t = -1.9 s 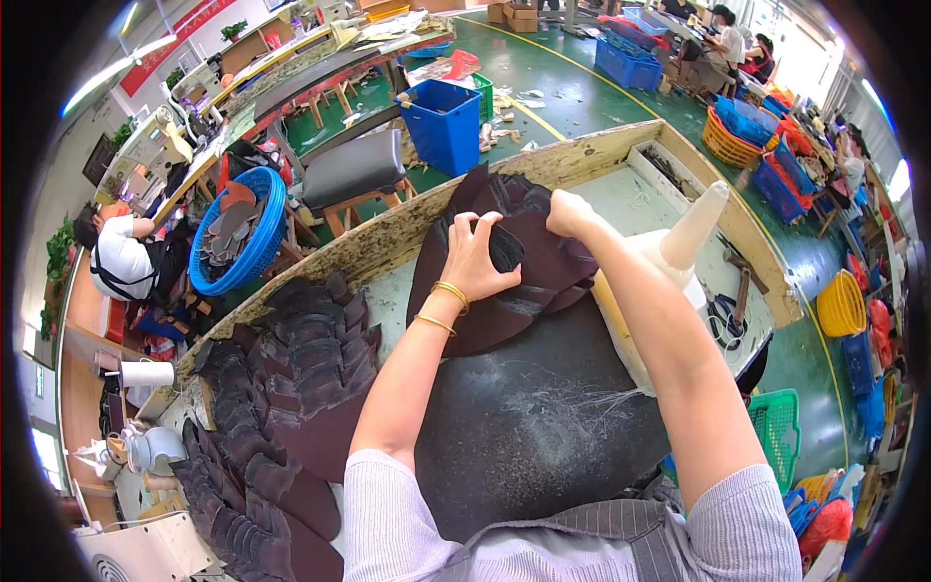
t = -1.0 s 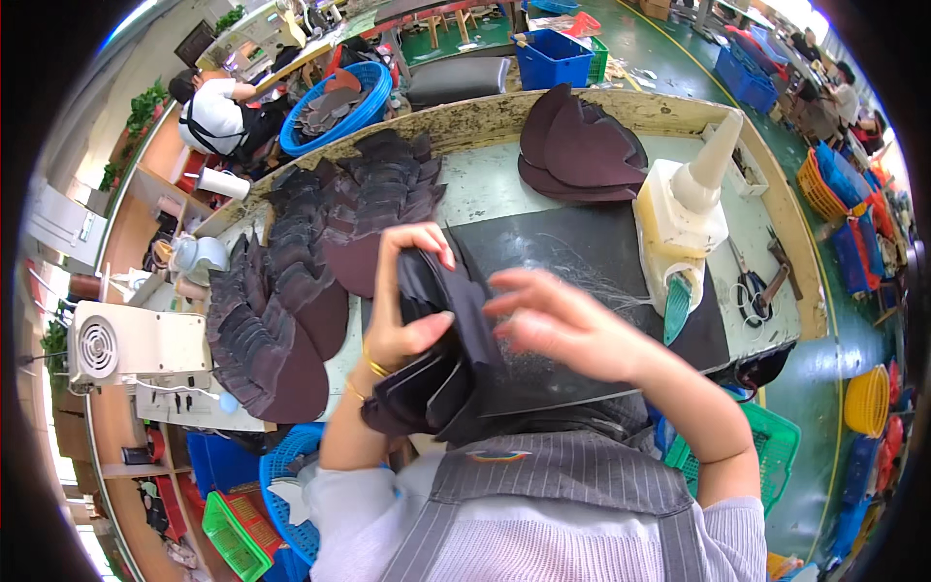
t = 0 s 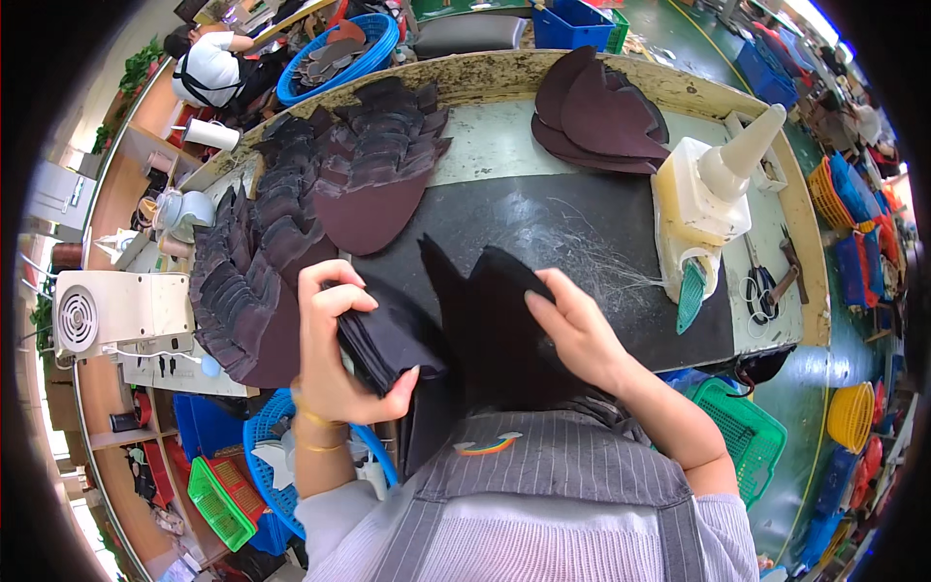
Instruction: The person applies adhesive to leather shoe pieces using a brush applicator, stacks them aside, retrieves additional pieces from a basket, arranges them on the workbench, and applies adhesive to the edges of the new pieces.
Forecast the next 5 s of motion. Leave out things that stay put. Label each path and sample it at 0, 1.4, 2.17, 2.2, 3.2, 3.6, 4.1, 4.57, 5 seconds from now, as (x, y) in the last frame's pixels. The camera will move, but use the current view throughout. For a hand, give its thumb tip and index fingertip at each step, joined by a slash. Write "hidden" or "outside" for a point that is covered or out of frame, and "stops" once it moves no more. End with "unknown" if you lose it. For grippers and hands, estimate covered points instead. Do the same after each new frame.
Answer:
stack of maroon leather shoe pieces: (465, 338) (537, 296) stops
green glue brush: (689, 295) (695, 291) (592, 210) (588, 212) (572, 226) (587, 268) (649, 289) (549, 211) (590, 366)
maroon leather shoe piece: hidden (523, 304) (523, 304) (523, 304) (523, 304) (523, 304) (523, 304) (523, 304) (510, 257)
left hand: (405, 368)/(365, 304) (546, 386)/(566, 298) (560, 391)/(585, 317) (557, 392)/(583, 318) (555, 382)/(553, 335) (558, 384)/(544, 339) (558, 376)/(543, 323) (553, 384)/(552, 329) (482, 289)/(488, 267)
right hand: (522, 298)/(515, 280) (708, 263)/(699, 263) (582, 209)/(592, 219) (575, 208)/(586, 219) (555, 216)/(569, 229) (563, 267)/(581, 273) (636, 284)/(644, 283) (536, 219)/(544, 209) (573, 371)/(580, 353)

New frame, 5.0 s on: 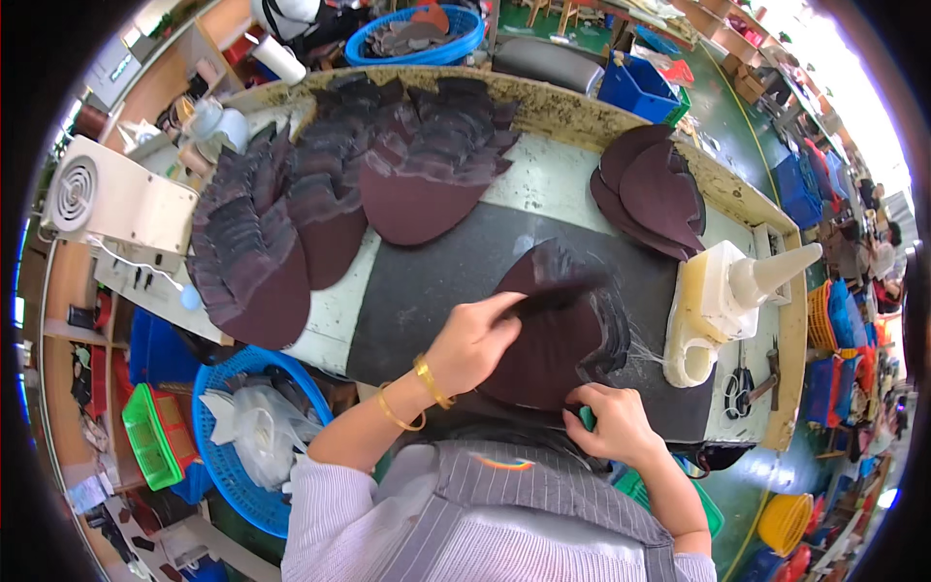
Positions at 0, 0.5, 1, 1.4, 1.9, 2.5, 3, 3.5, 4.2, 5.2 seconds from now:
green glue brush: (585, 418) (717, 401) (711, 382) (630, 291) (609, 259) (637, 364) (586, 280) (601, 359) (578, 303) (678, 419)
maroon leather shoe piece: (545, 298) (421, 223) (421, 223) (421, 223) (421, 223) (421, 223) (421, 223) (421, 223) (421, 223) hidden
left hand: (514, 320)/(521, 301) (502, 299)/(500, 242) (531, 398)/(557, 355) (553, 415)/(584, 345) (556, 419)/(586, 354) (541, 412)/(575, 358) (539, 419)/(561, 380) (541, 418)/(543, 382) (548, 420)/(542, 386) (524, 349)/(529, 290)
right hand: (566, 417)/(574, 403) (708, 392)/(716, 391) (717, 359)/(713, 364) (616, 278)/(621, 295) (602, 252)/(612, 266) (628, 358)/(632, 359) (575, 275)/(587, 286) (584, 360)/(602, 363) (562, 299)/(571, 292) (652, 405)/(668, 405)

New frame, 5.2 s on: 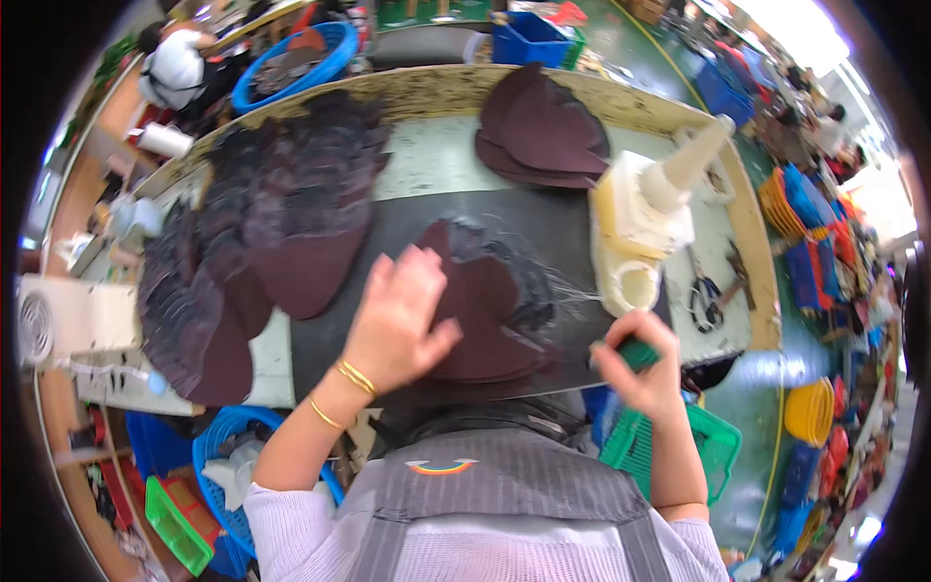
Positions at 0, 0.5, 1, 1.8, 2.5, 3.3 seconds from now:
green glue brush: (631, 355) (663, 284) (518, 230) (568, 299) (512, 279) (488, 269)
left hand: (448, 329)/(430, 271) (486, 380)/(489, 298) (508, 390)/(508, 307) (484, 390)/(501, 326) (485, 387)/(485, 349) (492, 391)/(486, 353)
right hand: (596, 348)/(614, 343) (661, 258)/(654, 263) (508, 218)/(522, 232) (556, 285)/(562, 292) (495, 284)/(514, 289) (473, 275)/(477, 268)

